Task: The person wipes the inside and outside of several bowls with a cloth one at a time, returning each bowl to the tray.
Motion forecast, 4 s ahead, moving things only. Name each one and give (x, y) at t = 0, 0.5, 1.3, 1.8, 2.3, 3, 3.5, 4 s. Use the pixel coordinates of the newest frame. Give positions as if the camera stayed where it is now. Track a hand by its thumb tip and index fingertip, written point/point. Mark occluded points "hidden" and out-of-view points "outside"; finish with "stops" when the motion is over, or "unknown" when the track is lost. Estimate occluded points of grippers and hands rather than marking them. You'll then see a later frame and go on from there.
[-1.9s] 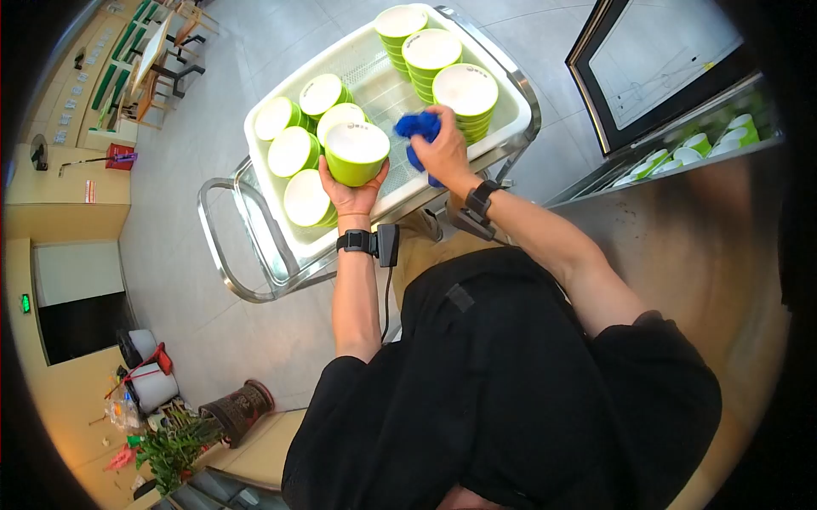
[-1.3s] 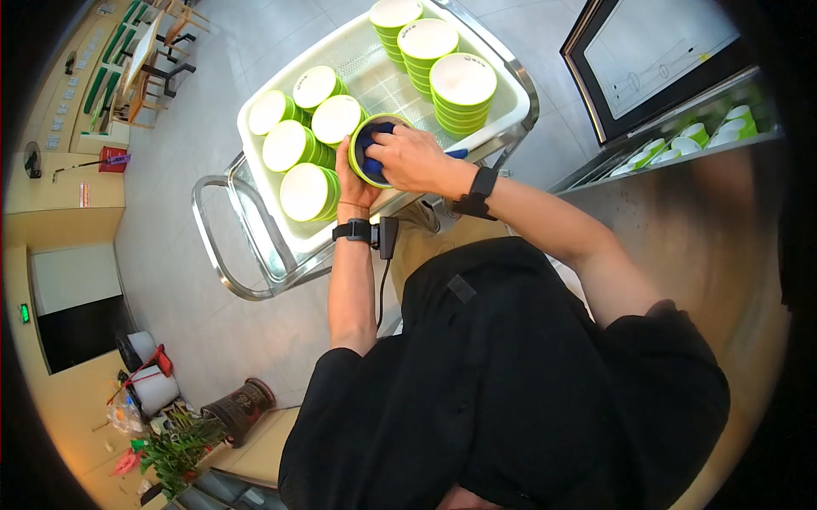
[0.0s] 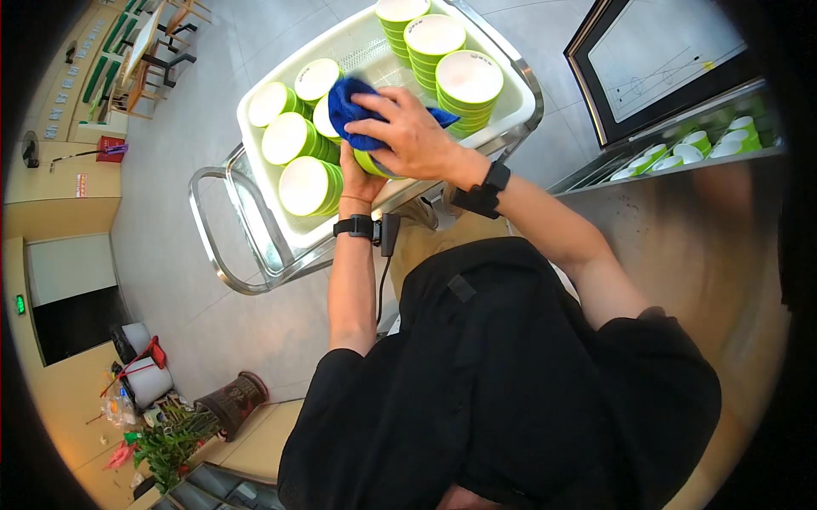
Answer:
green bowl with white inside: (377, 150) (391, 150) (388, 152) (387, 147) (381, 146) (380, 139) (379, 146) (355, 139)
blue cloth: (357, 112) (391, 111) (432, 143) (398, 150) (407, 127) (394, 186) (371, 130) (374, 155)
left hand: (346, 132)/(375, 117) (349, 130)/(377, 121) (349, 132)/(378, 124) (350, 131)/(380, 122) (350, 132)/(375, 121) (344, 128)/(370, 122) (338, 133)/(366, 118) (323, 139)/(347, 122)
right hand: (378, 138)/(352, 111) (387, 132)/(391, 102) (443, 161)/(456, 154) (415, 155)/(396, 144) (419, 130)/(403, 123) (419, 191)/(402, 191) (400, 141)/(368, 121) (405, 175)/(383, 172)

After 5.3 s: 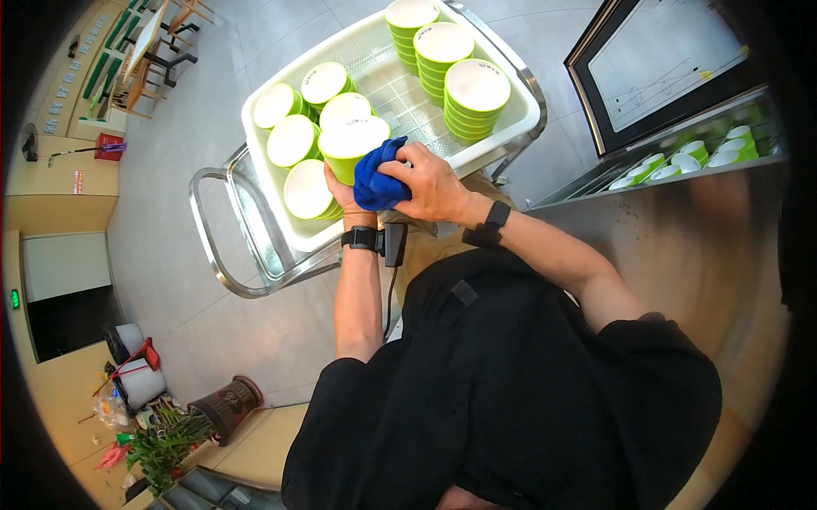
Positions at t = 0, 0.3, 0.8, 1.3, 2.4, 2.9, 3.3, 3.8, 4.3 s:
green bowl with white inside: (354, 147) (367, 148) (391, 157) (373, 159) (363, 148) (370, 151) (361, 147) (380, 160) (387, 160)
blue cloth: (379, 177) (415, 164) (432, 117) (351, 168) (415, 161) (365, 141) (419, 139) (388, 149) (397, 176)
left hand: (321, 160)/(345, 135) (330, 154)/(361, 130) (345, 143)/(386, 129) (366, 154)/(382, 135) (326, 153)/(361, 128) (355, 145)/(370, 125) (325, 157)/(357, 129) (345, 148)/(376, 128) (354, 148)/(390, 122)
right hand: (397, 197)/(387, 170) (425, 177)/(422, 150) (437, 118)/(430, 102) (361, 164)/(352, 147) (424, 140)/(434, 153) (390, 159)/(377, 138) (431, 141)/(431, 122) (405, 162)/(387, 149) (403, 167)/(395, 159)

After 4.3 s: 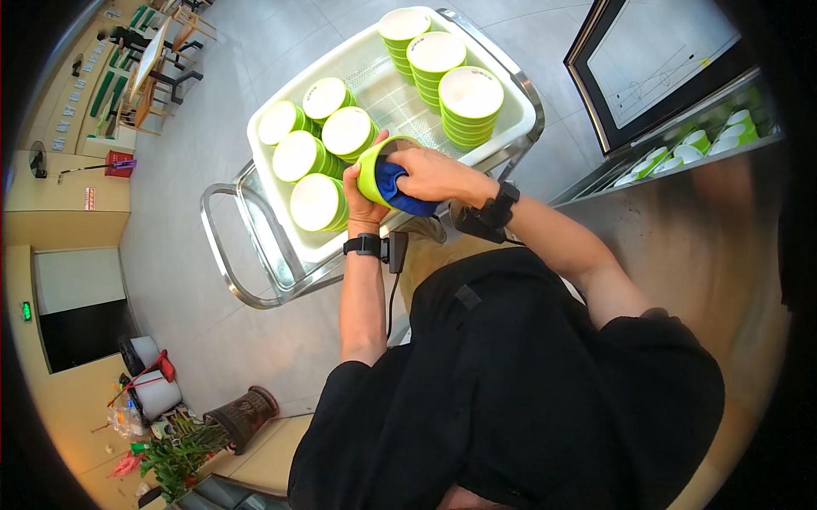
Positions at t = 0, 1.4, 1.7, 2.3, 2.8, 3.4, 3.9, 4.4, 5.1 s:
green bowl with white inside: (388, 171) (389, 149) (378, 114) (331, 128) stops
green bowl with white inside: (470, 93) (470, 93) (470, 93) (470, 93) (470, 93) (470, 93) (470, 93) (470, 93) (450, 83)
blue cloth: (398, 186) (396, 153) (396, 153) (396, 153) (396, 153) (422, 145) (411, 145) (404, 148) (401, 152)
left hand: (352, 162)/(387, 134) (342, 154)/(372, 139) (385, 157)/(400, 157) (415, 169)/(416, 171) (411, 167)/(406, 173) (409, 164)/(413, 136) (397, 139)/(391, 143) (403, 102)/(394, 115) (417, 81)/(414, 101)
right hand: (401, 178)/(393, 170) (405, 140)/(409, 153) (394, 115)/(397, 130) (345, 113)/(354, 115) (356, 112)/(364, 105) (458, 90)/(460, 67) (435, 144)/(428, 124) (408, 160)/(409, 148) (411, 168)/(416, 158)

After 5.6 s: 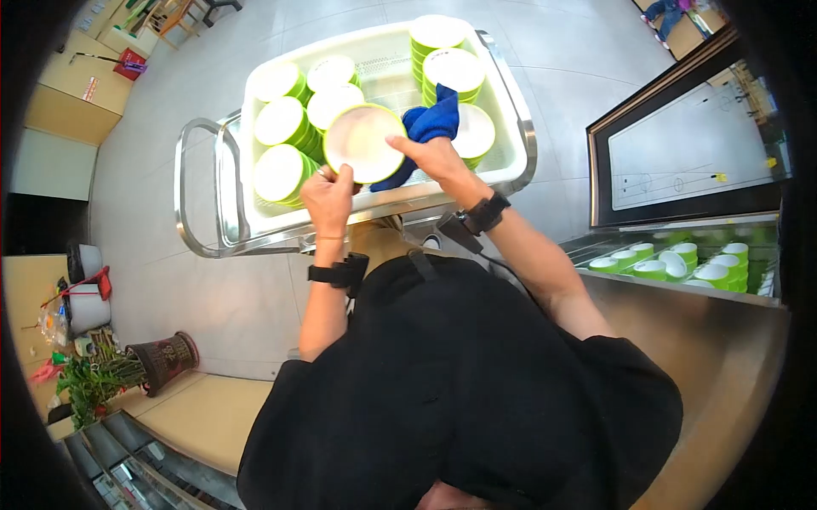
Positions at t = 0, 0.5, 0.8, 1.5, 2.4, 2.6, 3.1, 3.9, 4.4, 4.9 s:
green bowl with white inside: (365, 144) (367, 149) (357, 137) (356, 146) (384, 154) (375, 148) (378, 158) (389, 179) (377, 179) (392, 185)
blue cloth: (428, 129) (418, 118) (417, 75) (363, 121) (389, 167) (421, 160) (388, 169) (390, 135) (367, 150) (395, 137)
left hand: (345, 163)/(348, 181) (314, 145)/(358, 120) (317, 141)/(354, 117) (328, 136)/(363, 117) (349, 133)/(383, 130) (339, 133)/(376, 125) (346, 137)/(381, 130) (388, 182)/(376, 137) (373, 169)/(367, 142) (384, 184)/(376, 143)
right hand: (397, 136)/(399, 136) (397, 130)/(404, 129) (416, 28)/(403, 51) (367, 136)/(378, 90) (390, 198)/(388, 172) (413, 155)/(404, 144) (384, 167)/(378, 155) (397, 148)/(401, 129) (383, 176)/(378, 150) (390, 156)/(395, 131)

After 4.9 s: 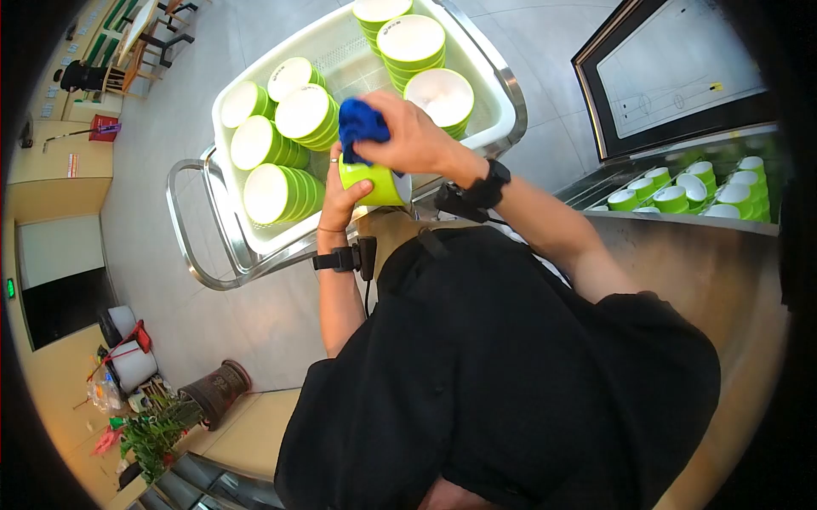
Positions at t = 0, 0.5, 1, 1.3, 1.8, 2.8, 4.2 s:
green bowl with white inside: (374, 178) (376, 181) (379, 179) (378, 185) (374, 180) (369, 172) (355, 158)
blue cloth: (363, 129) (365, 142) (361, 143) (372, 145) (373, 142) (401, 124) (392, 162)
left hand: (365, 180)/(349, 139) (368, 177)/(357, 137) (363, 174)/(356, 144) (366, 177)/(357, 139) (365, 177)/(354, 137) (354, 174)/(356, 137) (330, 154)/(351, 128)
right hand: (359, 152)/(358, 124) (365, 157)/(351, 125) (360, 155)/(352, 135) (370, 163)/(365, 139) (368, 162)/(365, 134) (391, 124)/(393, 106) (372, 150)/(359, 150)

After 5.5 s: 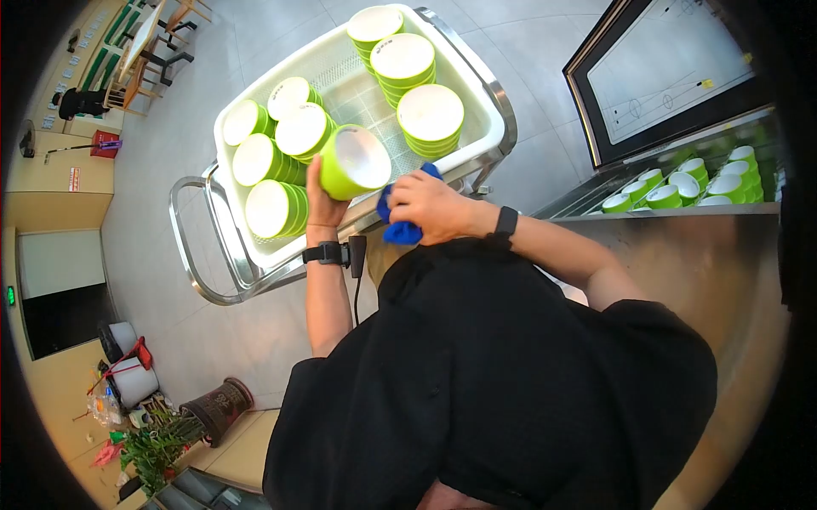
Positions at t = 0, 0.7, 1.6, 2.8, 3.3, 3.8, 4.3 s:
green bowl with white inside: (355, 162) (357, 176) (358, 180) (367, 187) (365, 196) (362, 192) (359, 189)
blue cloth: (401, 217) (378, 180) (396, 188) (396, 141) (356, 155) (342, 193) (354, 163)
left hand: (312, 158)/(342, 146) (333, 168)/(360, 144) (338, 170)/(363, 146) (344, 184)/(358, 154) (342, 187)/(352, 160) (333, 182)/(345, 165) (330, 166)/(348, 154)
right hand: (410, 228)/(399, 216) (384, 199)/(369, 188) (388, 177)/(375, 173) (387, 138)/(379, 139) (362, 176)/(356, 158) (354, 209)/(345, 190) (356, 180)/(347, 155)

